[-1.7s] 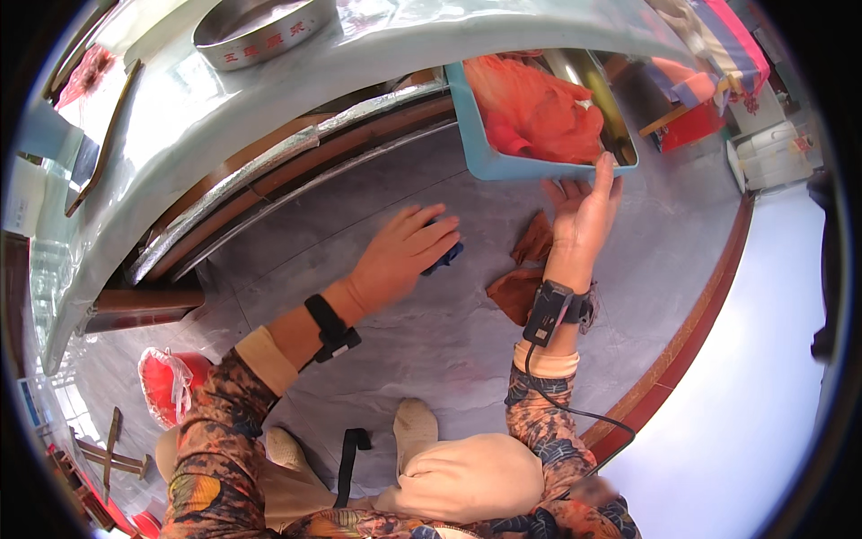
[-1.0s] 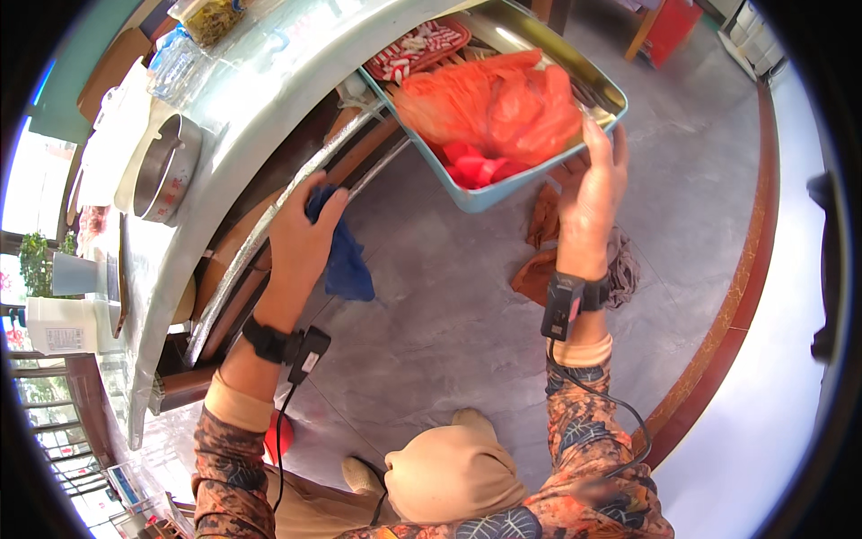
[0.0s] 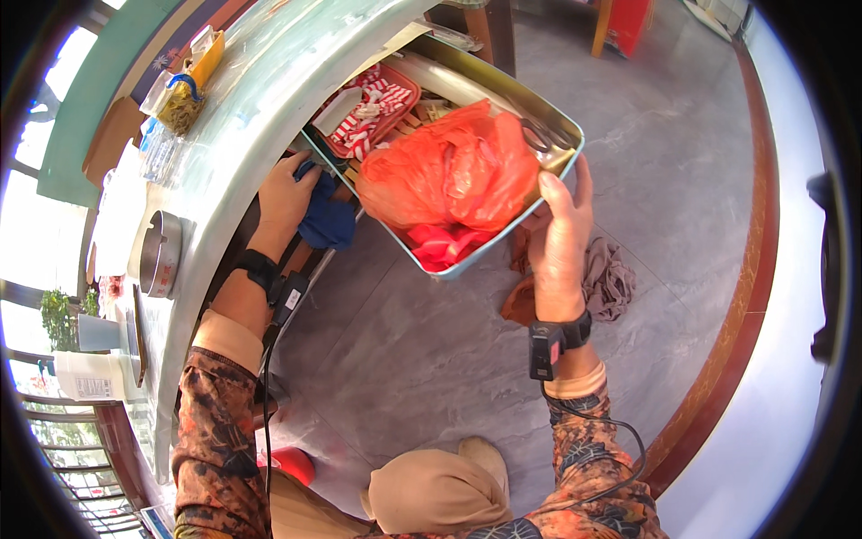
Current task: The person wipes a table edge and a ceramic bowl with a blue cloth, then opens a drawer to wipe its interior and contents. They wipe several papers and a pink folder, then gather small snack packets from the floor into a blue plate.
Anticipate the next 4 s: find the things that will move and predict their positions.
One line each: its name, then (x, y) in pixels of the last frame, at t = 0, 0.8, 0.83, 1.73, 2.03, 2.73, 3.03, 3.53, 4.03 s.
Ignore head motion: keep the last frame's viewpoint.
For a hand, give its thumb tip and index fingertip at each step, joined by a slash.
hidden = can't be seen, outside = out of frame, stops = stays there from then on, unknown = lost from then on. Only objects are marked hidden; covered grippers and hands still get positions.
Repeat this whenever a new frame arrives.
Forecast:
light blue tin box of odds and ends: (444, 151) (429, 147) (430, 149) (526, 271) (530, 273) (510, 292) (530, 307) (581, 369) (595, 381)
blue cloth: (325, 213) (317, 197) (317, 199) (402, 301) (404, 307) (447, 363) (466, 383) (446, 392) (492, 403)
cream and pink paper bag with brochures: hidden hidden hidden (357, 168) (362, 175) (410, 227) (422, 247) (503, 305) (533, 335)
white padded envelope with label: hidden hidden hidden hidden hidden (406, 71) (398, 102) (457, 175) (498, 236)
left hand: (317, 165)/(309, 152) (274, 129)/(275, 128) (274, 130)/(275, 128) (363, 264)/(368, 279) (373, 275)/(375, 285) (426, 339)/(434, 331) (457, 362)/(460, 352) (465, 366)/(467, 335) (510, 376)/(507, 362)
right hand: (548, 172)/(570, 153) (525, 170)/(555, 151) (528, 172)/(557, 152) (653, 341)/(641, 301) (648, 338)/(638, 301) (581, 270)/(584, 223) (582, 286)/(577, 249) (624, 358)/(613, 337) (628, 376)/(633, 348)

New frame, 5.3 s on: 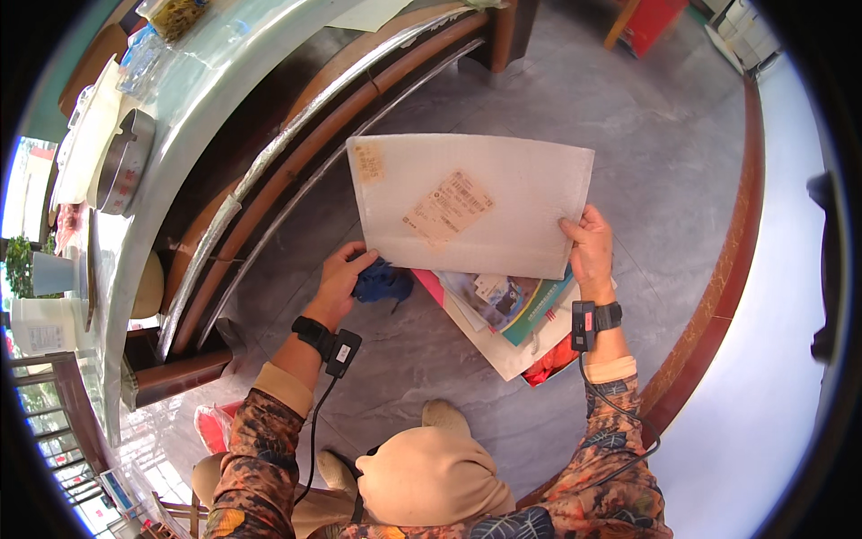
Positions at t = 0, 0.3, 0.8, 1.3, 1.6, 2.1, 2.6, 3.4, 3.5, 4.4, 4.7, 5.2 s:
blue cloth: (382, 280) (378, 289) (353, 301) (366, 297) (373, 300) (372, 300) (364, 309) (252, 192) (252, 193) hidden hidden (253, 190)
white padded envelope with label: (469, 205) (463, 226) (457, 225) (450, 223) (449, 230) (452, 232) (449, 228) (439, 272) stops
stack of handwritten white papers: (370, 12) (370, 12) (370, 12) (370, 12) (370, 12) (370, 12) (370, 12) (370, 12) (370, 12) hidden hidden (348, 29)
left hand: (375, 248)/(376, 246) (366, 253)/(366, 255) (358, 282)/(355, 250) (355, 264)/(352, 249) (370, 269)/(363, 253) (367, 267)/(363, 253) (352, 272)/(353, 265) (237, 147)/(237, 143) (237, 148)/(237, 145) (261, 173)/(265, 170) (261, 172)/(265, 169) (242, 150)/(244, 148)
right hand: (560, 219)/(563, 201) (554, 255)/(560, 228) (553, 249)/(555, 233) (489, 303)/(479, 250) (514, 234)/(515, 229) (511, 200)/(512, 198) (484, 317)/(475, 288) (342, 39)/(363, 26) (342, 50)/(365, 39) (341, 68)/(357, 55) (337, 68)/(352, 51) (374, 34)/(404, 15)

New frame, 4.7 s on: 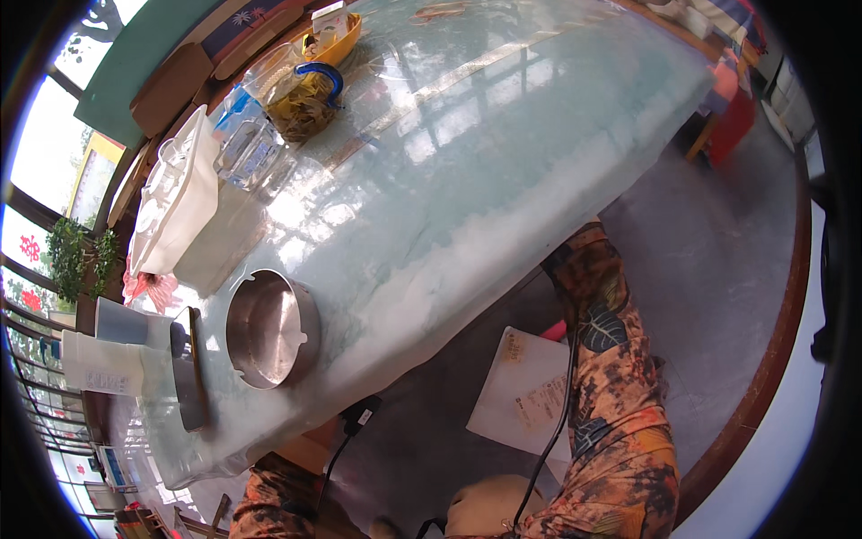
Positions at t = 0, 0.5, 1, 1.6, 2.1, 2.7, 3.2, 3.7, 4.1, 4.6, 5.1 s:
blue cloth: hidden (393, 324) (393, 323) (393, 324) (397, 329) (398, 332) (458, 401) (376, 280) hidden hidden hidden
stack of handwritten white papers: hidden (494, 185) (485, 183) (461, 172) (545, 175) (559, 388) (539, 386) stops
left hand: (391, 308)/(393, 303) (371, 280)/(370, 275) (368, 280)/(368, 276) (369, 279)/(367, 275) (375, 278)/(372, 273) (370, 267)/(369, 263) (413, 354)/(447, 341) (336, 299)/(327, 289) (340, 304)/(330, 296) (335, 305)/(325, 295) (334, 310)/(327, 297)
right hand: (465, 199)/(477, 177) (508, 173)/(535, 152) (450, 230)/(470, 185) (496, 143)/(515, 129) (592, 193)/(589, 182) (612, 412)/(631, 377) (447, 411)/(447, 389) (374, 254)/(372, 251) (490, 153)/(499, 145) (513, 135)/(512, 129) (409, 199)/(399, 188)

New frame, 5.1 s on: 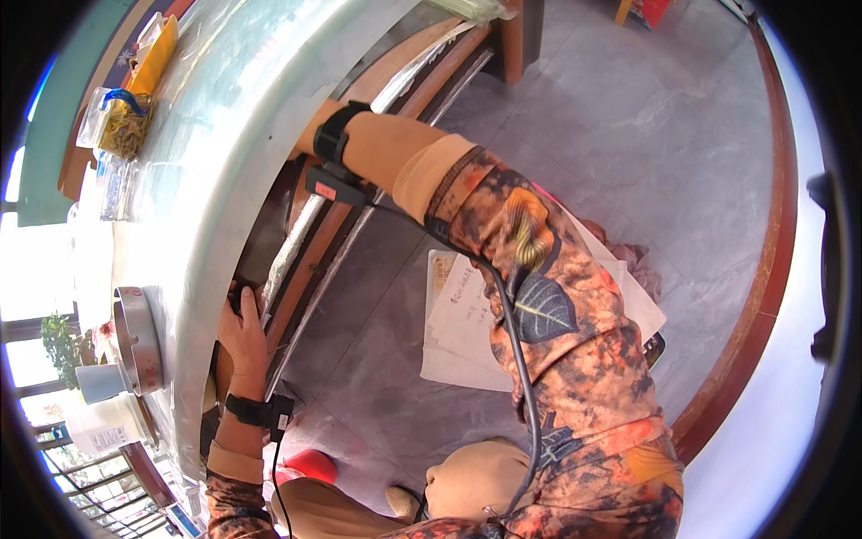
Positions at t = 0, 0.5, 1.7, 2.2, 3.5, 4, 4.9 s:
long bundle of sticks in clear plastic: (474, 9) (474, 9) (563, 90) (627, 171) (254, 38) stops
left hand: (244, 293)/(234, 283) (244, 293)/(236, 286) (242, 270)/(228, 266) (271, 255)/(249, 244) (304, 246)/(288, 216) (312, 232)/(295, 204) (307, 237)/(277, 198)
right hand: (274, 153)/(266, 146) (345, 29)/(343, 17) (631, 200)/(623, 172) (671, 312)/(671, 287) outside (408, 82)/(415, 37) outside

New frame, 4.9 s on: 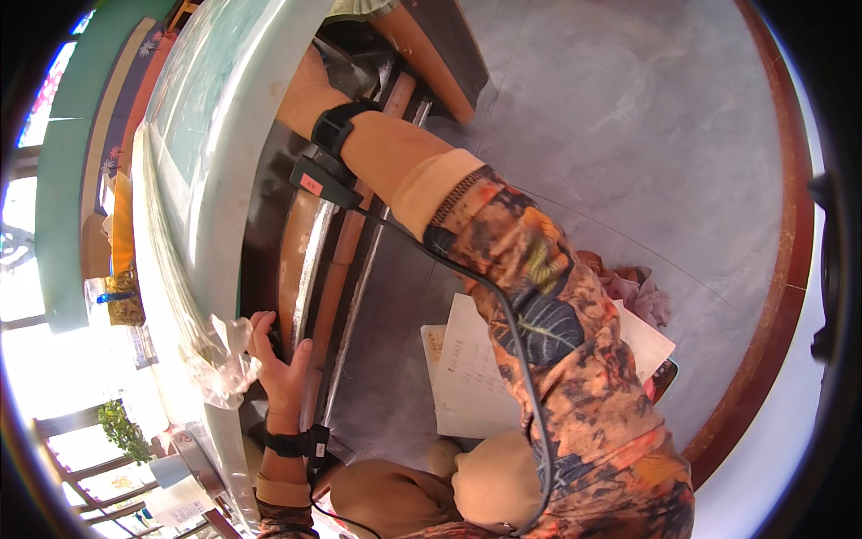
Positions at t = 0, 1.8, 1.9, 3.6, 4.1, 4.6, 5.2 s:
blue cloth: hidden (308, 98) (317, 87) (263, 201) (265, 210) (254, 205) (283, 129)
right hand: (254, 69)/(254, 56) (261, 158)/(260, 151) (266, 131)/(266, 121) (244, 211)/(242, 212) (273, 197)/(273, 198) (271, 218)/(274, 216) (268, 175)/(267, 172)

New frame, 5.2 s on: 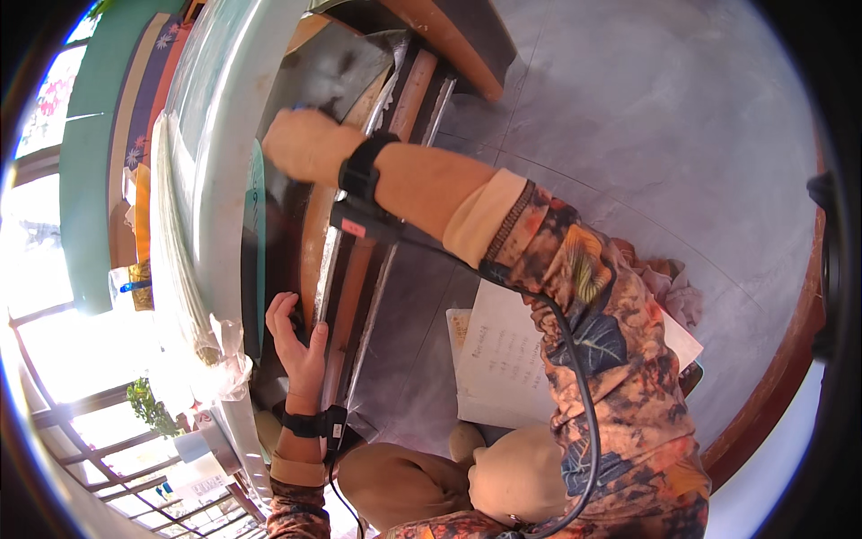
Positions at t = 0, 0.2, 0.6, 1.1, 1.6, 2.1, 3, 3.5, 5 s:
blue cloth: (299, 113) (337, 34) (292, 122) (316, 105) (287, 173) (291, 182) (298, 198) hidden hidden
right hand: (290, 158)/(290, 155) (284, 75)/(283, 70) (270, 164)/(269, 159) (307, 151)/(310, 146) (298, 205)/(303, 203) (286, 55)/(290, 49) (289, 256)/(276, 257) (281, 35)/(285, 32) (277, 221)/(275, 219)

